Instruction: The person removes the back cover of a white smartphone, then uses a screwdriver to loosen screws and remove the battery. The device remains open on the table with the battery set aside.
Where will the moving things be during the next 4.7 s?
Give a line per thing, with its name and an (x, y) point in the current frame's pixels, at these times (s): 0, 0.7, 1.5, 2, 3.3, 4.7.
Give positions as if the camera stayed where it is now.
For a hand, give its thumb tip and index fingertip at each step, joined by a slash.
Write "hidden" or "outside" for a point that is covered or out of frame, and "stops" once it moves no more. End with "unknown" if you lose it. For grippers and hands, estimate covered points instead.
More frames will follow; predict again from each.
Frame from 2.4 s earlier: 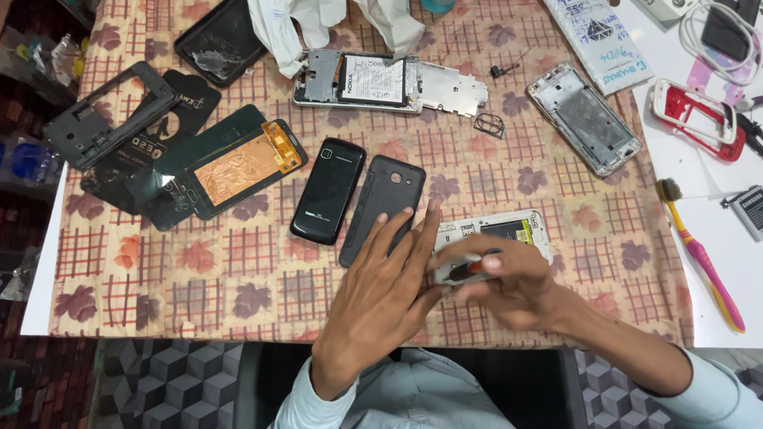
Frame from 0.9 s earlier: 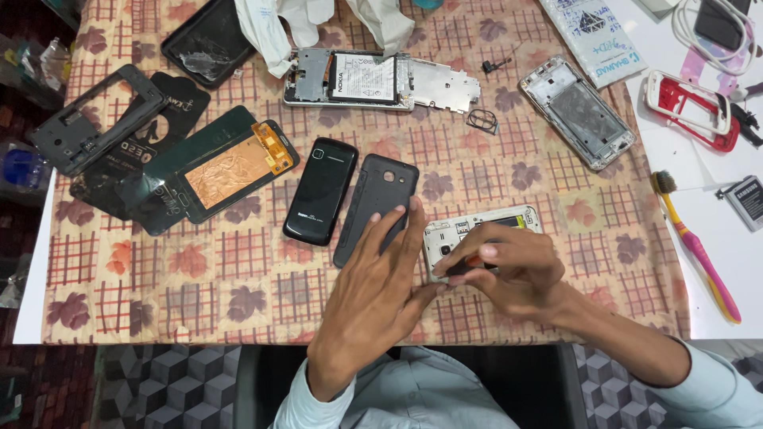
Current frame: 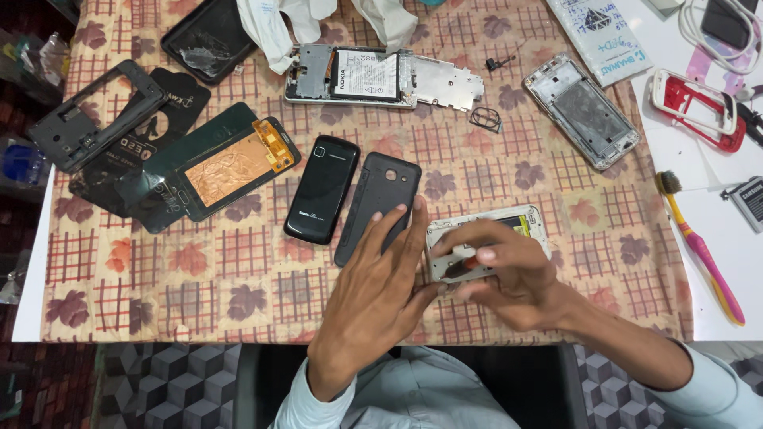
black and orange precision screwdriver: (465, 266) (464, 258) (481, 249) (474, 254) (465, 277) (464, 271)
right hand: (462, 295)/(484, 258) (455, 299)/(486, 239) (474, 268)/(505, 219) (466, 271)/(495, 229) (447, 290)/(467, 275) (456, 306)/(484, 273)

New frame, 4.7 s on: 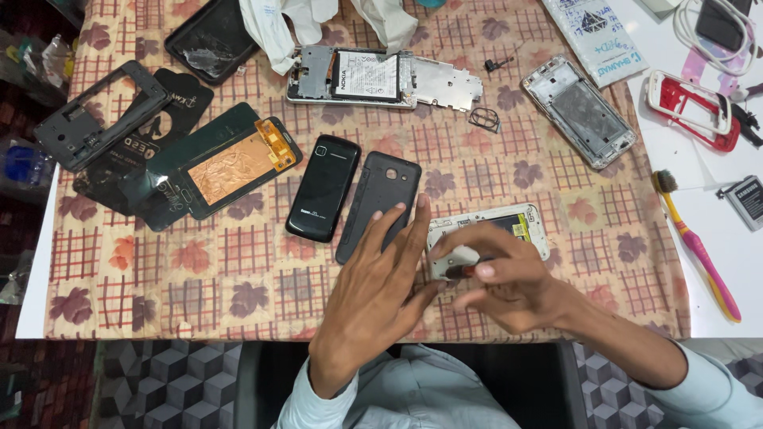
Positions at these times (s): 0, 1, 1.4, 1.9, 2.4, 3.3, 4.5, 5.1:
black and orange precision screwdriver: (463, 272) (466, 264) (464, 264) (467, 263) (494, 231) (453, 220) (456, 208) (458, 210)
right hand: (455, 306)/(481, 273) (458, 284)/(475, 252) (463, 284)/(480, 253) (457, 286)/(479, 247) (483, 248)/(526, 208) (446, 237)/(471, 203) (449, 231)/(471, 191) (440, 236)/(475, 183)

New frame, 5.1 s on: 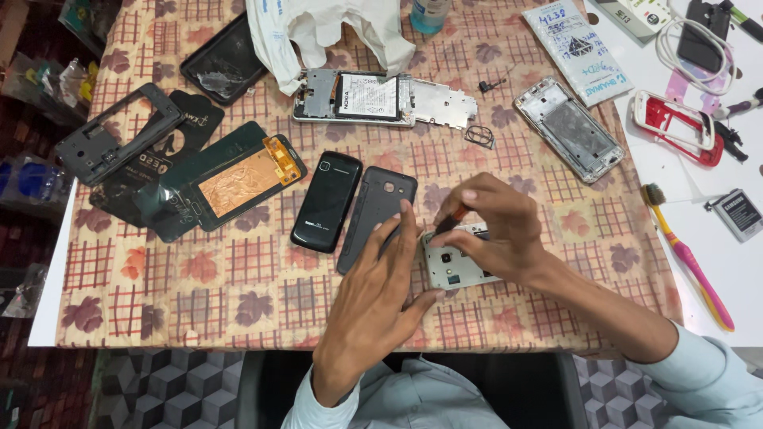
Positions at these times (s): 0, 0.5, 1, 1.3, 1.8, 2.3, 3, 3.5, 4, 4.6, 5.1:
black and orange precision screwdriver: (452, 218) (452, 218) (448, 220) (448, 218) (450, 216) (447, 217) (447, 217) (447, 218) (453, 216) (494, 202) (526, 197)
right hand: (436, 243)/(466, 191) (443, 233)/(460, 196) (444, 240)/(461, 202) (445, 237)/(461, 199) (437, 251)/(463, 195) (441, 236)/(455, 191) (434, 243)/(454, 199) (448, 249)/(466, 206) (443, 238)/(466, 192) (488, 216)/(525, 172) (520, 210)/(562, 169)

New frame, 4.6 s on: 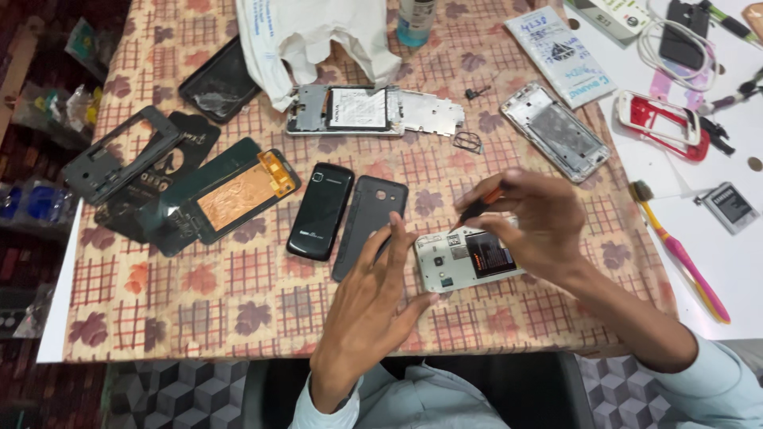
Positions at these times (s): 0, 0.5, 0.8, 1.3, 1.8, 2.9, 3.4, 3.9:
black and orange precision screwdriver: (479, 206) (511, 201) (559, 194) (558, 194) (557, 196) (548, 200) stops
right hand: (475, 221)/(506, 176) (507, 214)/(543, 173) (548, 207)/(597, 165) (545, 210)/(588, 172) (545, 211)/(591, 174) (525, 216)/(576, 181) (519, 220)/(564, 180) (524, 213)/(571, 170)

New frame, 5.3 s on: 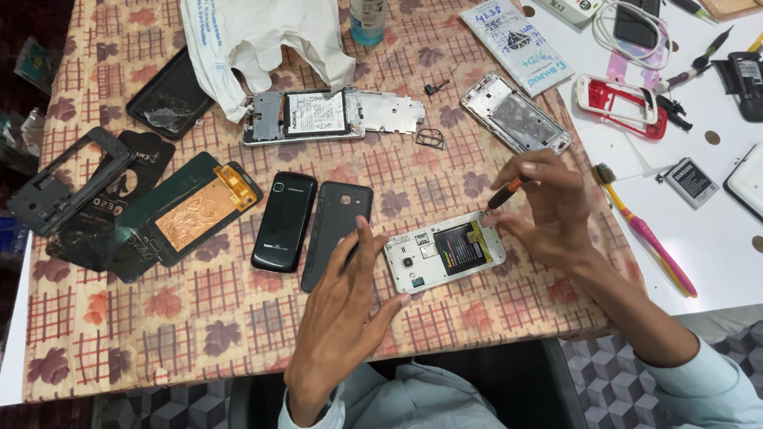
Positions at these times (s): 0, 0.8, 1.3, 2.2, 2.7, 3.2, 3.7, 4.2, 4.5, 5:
black and orange precision screwdriver: (505, 192) (510, 190) (508, 186) (512, 188) (524, 176) (398, 181) (502, 156) (563, 215) (550, 218) (548, 216)
left hand: (407, 297)/(359, 216) (407, 299)/(358, 217) (408, 299)/(360, 215) (409, 298)/(360, 215) (412, 300)/(363, 215) (380, 258)/(356, 232) (334, 252)/(332, 239) (336, 251)/(331, 239) (386, 280)/(378, 257) (422, 296)/(401, 255)
right hand: (487, 223)/(523, 172) (491, 206)/(528, 160) (499, 207)/(528, 159) (497, 202)/(536, 159) (506, 191)/(559, 135) (388, 209)/(413, 127) (485, 187)/(541, 112) (546, 230)/(605, 180) (538, 230)/(586, 188) (535, 230)/(581, 188)

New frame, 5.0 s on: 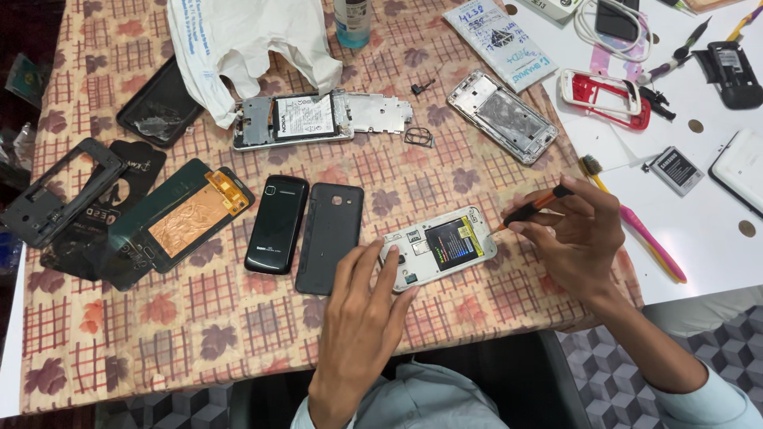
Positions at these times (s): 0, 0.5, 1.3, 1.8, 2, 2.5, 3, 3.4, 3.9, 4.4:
black and orange precision screwdriver: (532, 207) (521, 217) (518, 218) (518, 214) (516, 215) (517, 212) (519, 210) (518, 211) (521, 204) (518, 210)
left hand: (412, 290)/(390, 250) (412, 291)/(391, 250) (409, 292)/(389, 252) (410, 292)/(390, 252) (409, 291)/(390, 252) (409, 291)/(391, 252) (409, 290)/(390, 253) (407, 290)/(389, 252) (482, 405)/(482, 352) (497, 425)/(496, 373)
right hand: (520, 222)/(561, 178) (518, 231)/(545, 194) (518, 235)/(540, 204) (505, 233)/(535, 198) (495, 250)/(536, 204) (501, 229)/(537, 186) (512, 231)/(541, 187) (509, 228)/(540, 187) (511, 220)/(548, 174) (506, 236)/(547, 183)

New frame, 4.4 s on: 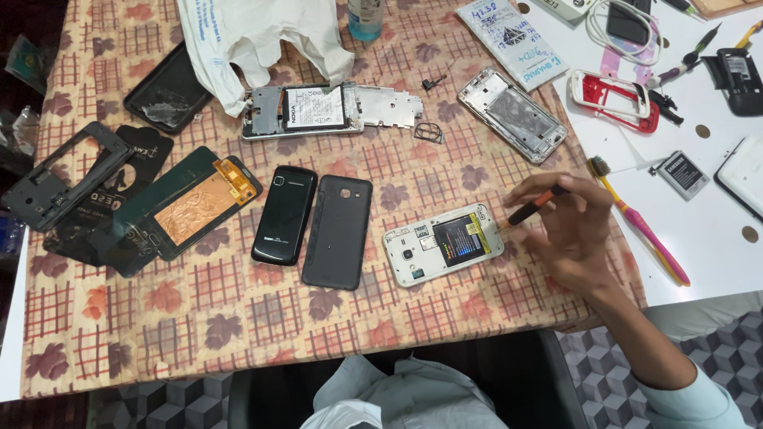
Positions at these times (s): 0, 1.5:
left hand: (507, 426)/(507, 373) (416, 292)/(404, 257)

